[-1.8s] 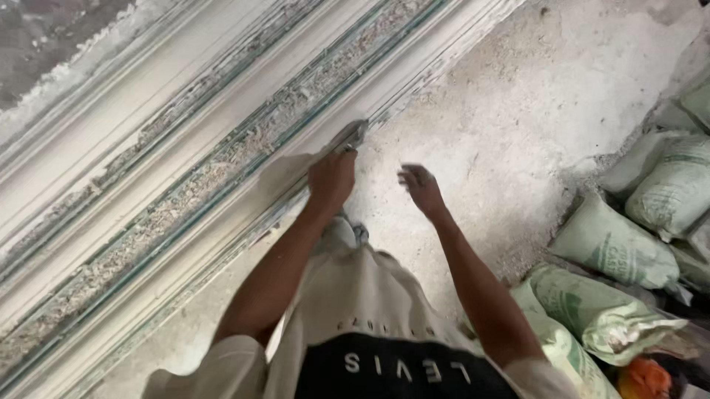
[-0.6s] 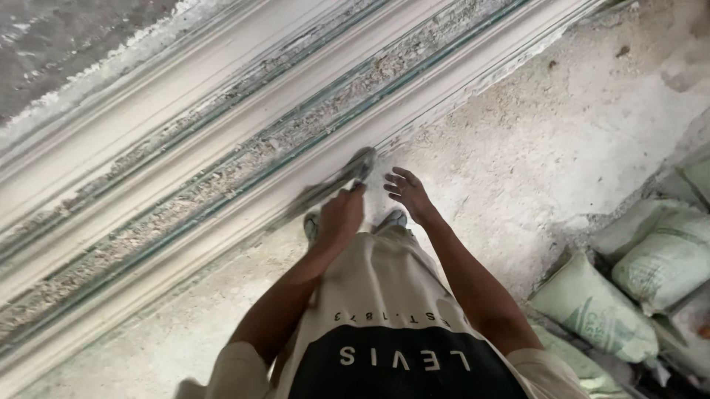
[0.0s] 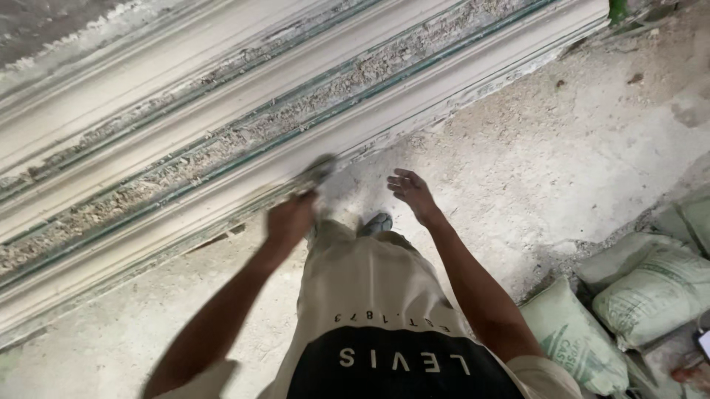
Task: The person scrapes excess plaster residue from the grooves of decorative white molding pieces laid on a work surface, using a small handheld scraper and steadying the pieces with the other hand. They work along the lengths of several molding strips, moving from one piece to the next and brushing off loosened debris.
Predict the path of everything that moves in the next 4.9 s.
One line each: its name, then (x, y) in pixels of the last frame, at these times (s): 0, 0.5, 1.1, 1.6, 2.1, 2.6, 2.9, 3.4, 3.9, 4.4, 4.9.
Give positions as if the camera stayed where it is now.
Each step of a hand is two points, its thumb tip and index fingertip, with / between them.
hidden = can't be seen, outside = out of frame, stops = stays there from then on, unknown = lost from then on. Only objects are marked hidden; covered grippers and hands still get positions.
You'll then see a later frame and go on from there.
small metal scraper: (316, 181) (327, 176) (350, 154) (351, 154) (371, 169) (449, 124) (459, 119) (452, 114) (505, 92) (558, 75) (528, 87)
left hand: (311, 205)/(318, 192) (327, 196)/(332, 185) (336, 175)/(346, 167) (342, 172)/(352, 163) (365, 190)/(356, 162) (435, 142)/(438, 115) (444, 144)/(455, 130) (457, 138)/(460, 123) (506, 106)/(506, 97) (560, 84)/(557, 74) (526, 111)/(522, 102)
right hand: (397, 172)/(390, 163) (410, 169)/(405, 157) (422, 175)/(415, 170) (423, 175)/(419, 171) (445, 158)/(444, 157) (488, 143)/(487, 141) (519, 125)/(521, 120) (544, 92)/(539, 79) (565, 97)/(563, 86) (579, 69)/(581, 46) (587, 50)/(565, 46)

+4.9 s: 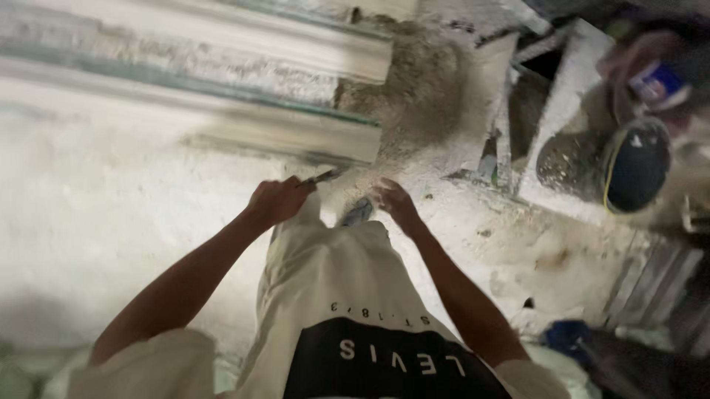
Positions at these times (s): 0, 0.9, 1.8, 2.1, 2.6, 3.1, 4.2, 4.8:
small metal scraper: (322, 178) (355, 181) (252, 159) (219, 149) (215, 153) (203, 176) (203, 138) (166, 125)
white molding strip with green edges: (166, 105) (166, 105) (166, 105) (166, 105) (191, 101) (212, 103) (213, 92) (193, 82)
left hand: (301, 197)/(311, 188) (328, 199)/(332, 187) (285, 184)/(256, 172) (256, 162)/(235, 160) (233, 163)/(223, 160) (217, 171)/(225, 174) (221, 146)/(198, 143) (197, 129)/(184, 129)
right hand: (376, 184)/(375, 168) (381, 185)/(373, 153) (354, 121)/(356, 104) (316, 163)/(296, 127) (315, 161)/(292, 125) (355, 122)/(345, 122) (354, 109)/(347, 120) (261, 125)/(243, 98)

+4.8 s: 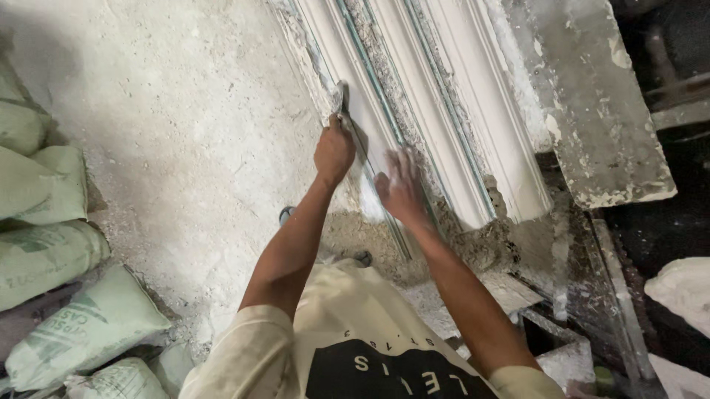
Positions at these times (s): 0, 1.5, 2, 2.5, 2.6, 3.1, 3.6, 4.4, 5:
small metal scraper: (336, 107) (310, 31) (294, 121) (328, 159) (328, 156) (338, 156) (340, 164) (322, 112) (329, 118)
white molding strip with green edges: (363, 100) (344, 59) (346, 72) (346, 70) (346, 75) (357, 91) (356, 97) (350, 83) (347, 77)
left hand: (347, 130)/(339, 120) (315, 32)/(314, 29) (298, 147)/(291, 122) (335, 176)/(339, 176) (336, 169)/(341, 170) (346, 168)/(350, 169) (349, 161)/(352, 163) (337, 118)/(344, 127) (332, 95)/(340, 103)

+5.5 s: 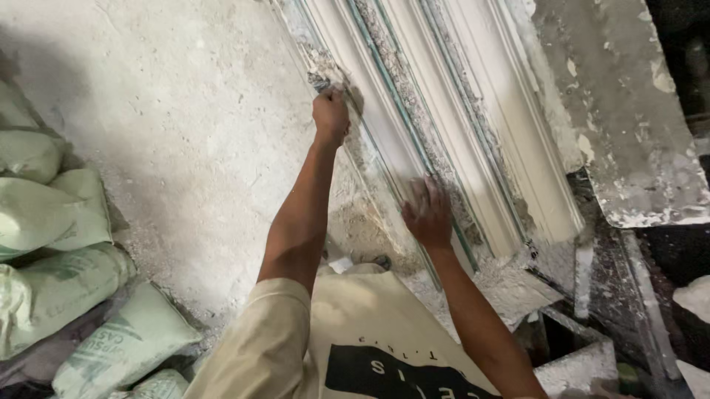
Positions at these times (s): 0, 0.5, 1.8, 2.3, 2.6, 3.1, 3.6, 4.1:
small metal scraper: (322, 86) (324, 93) (348, 163) (354, 148) (367, 163) (374, 160) (386, 169) (373, 169)
white molding strip with green edges: (374, 111) (361, 82) (383, 129) (362, 45) (373, 68) stops
left hand: (348, 97)/(353, 109) (332, 79)/(341, 88) (329, 181)/(332, 170) (331, 136)/(343, 148) (354, 152)/(360, 160) (353, 138)/(362, 150) (378, 159)/(375, 168) (366, 153)/(372, 159)
right hand: (401, 194)/(414, 171) (404, 198)/(417, 176) (451, 276)/(443, 266) (457, 293)/(442, 289) (431, 277)/(435, 273) (417, 246)/(436, 277) (419, 244)/(438, 274) (414, 246)/(438, 288)

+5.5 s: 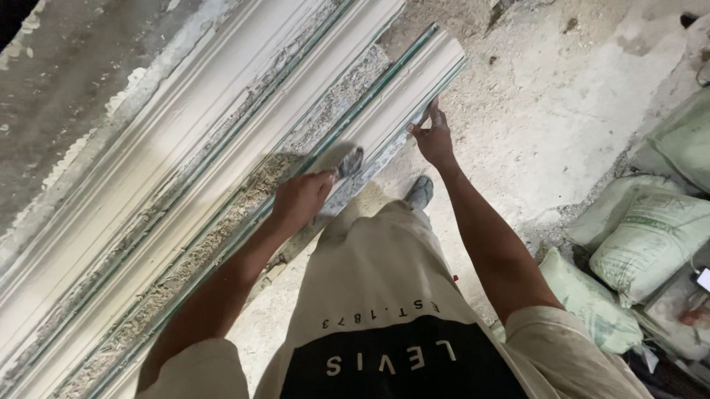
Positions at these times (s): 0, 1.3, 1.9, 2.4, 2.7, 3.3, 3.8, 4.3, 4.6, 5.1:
small metal scraper: (345, 167) (360, 157) (347, 170) (366, 151) (434, 84) (457, 60) (470, 50) (466, 63) (406, 120) (349, 199)
left hand: (331, 185)/(336, 173) (338, 185)/(345, 169) (334, 189)/(344, 168) (347, 172)/(356, 153) (419, 113)/(419, 96) (450, 62)/(440, 71) (461, 60)/(463, 58) (457, 76)/(455, 73) (391, 140)/(392, 139) (342, 211)/(338, 204)
right hand: (403, 117)/(434, 81) (401, 116)/(436, 76) (403, 118)/(435, 82) (405, 121)/(435, 84) (404, 121)/(431, 91) (405, 121)/(434, 90) (408, 120)/(438, 94) (402, 122)/(422, 91) (401, 120)/(431, 87) (440, 106)/(445, 91)

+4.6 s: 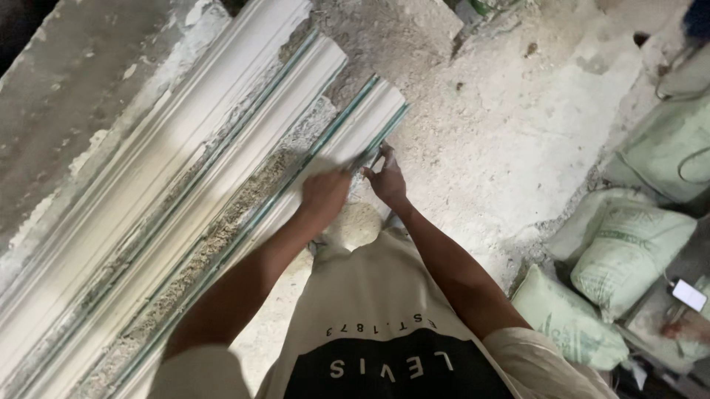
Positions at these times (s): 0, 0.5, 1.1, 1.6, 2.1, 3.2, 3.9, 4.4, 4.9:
small metal scraper: (357, 163) (308, 241) (295, 291) outside outside outside outside outside outside
left hand: (344, 182)/(345, 181) (302, 253)/(299, 245) (316, 309)/(291, 301) outside outside outside outside outside outside
right hand: (354, 162)/(380, 131) (390, 148)/(394, 134) (350, 231)/(354, 225) (277, 345)/(286, 334) outside outside outside outside outside

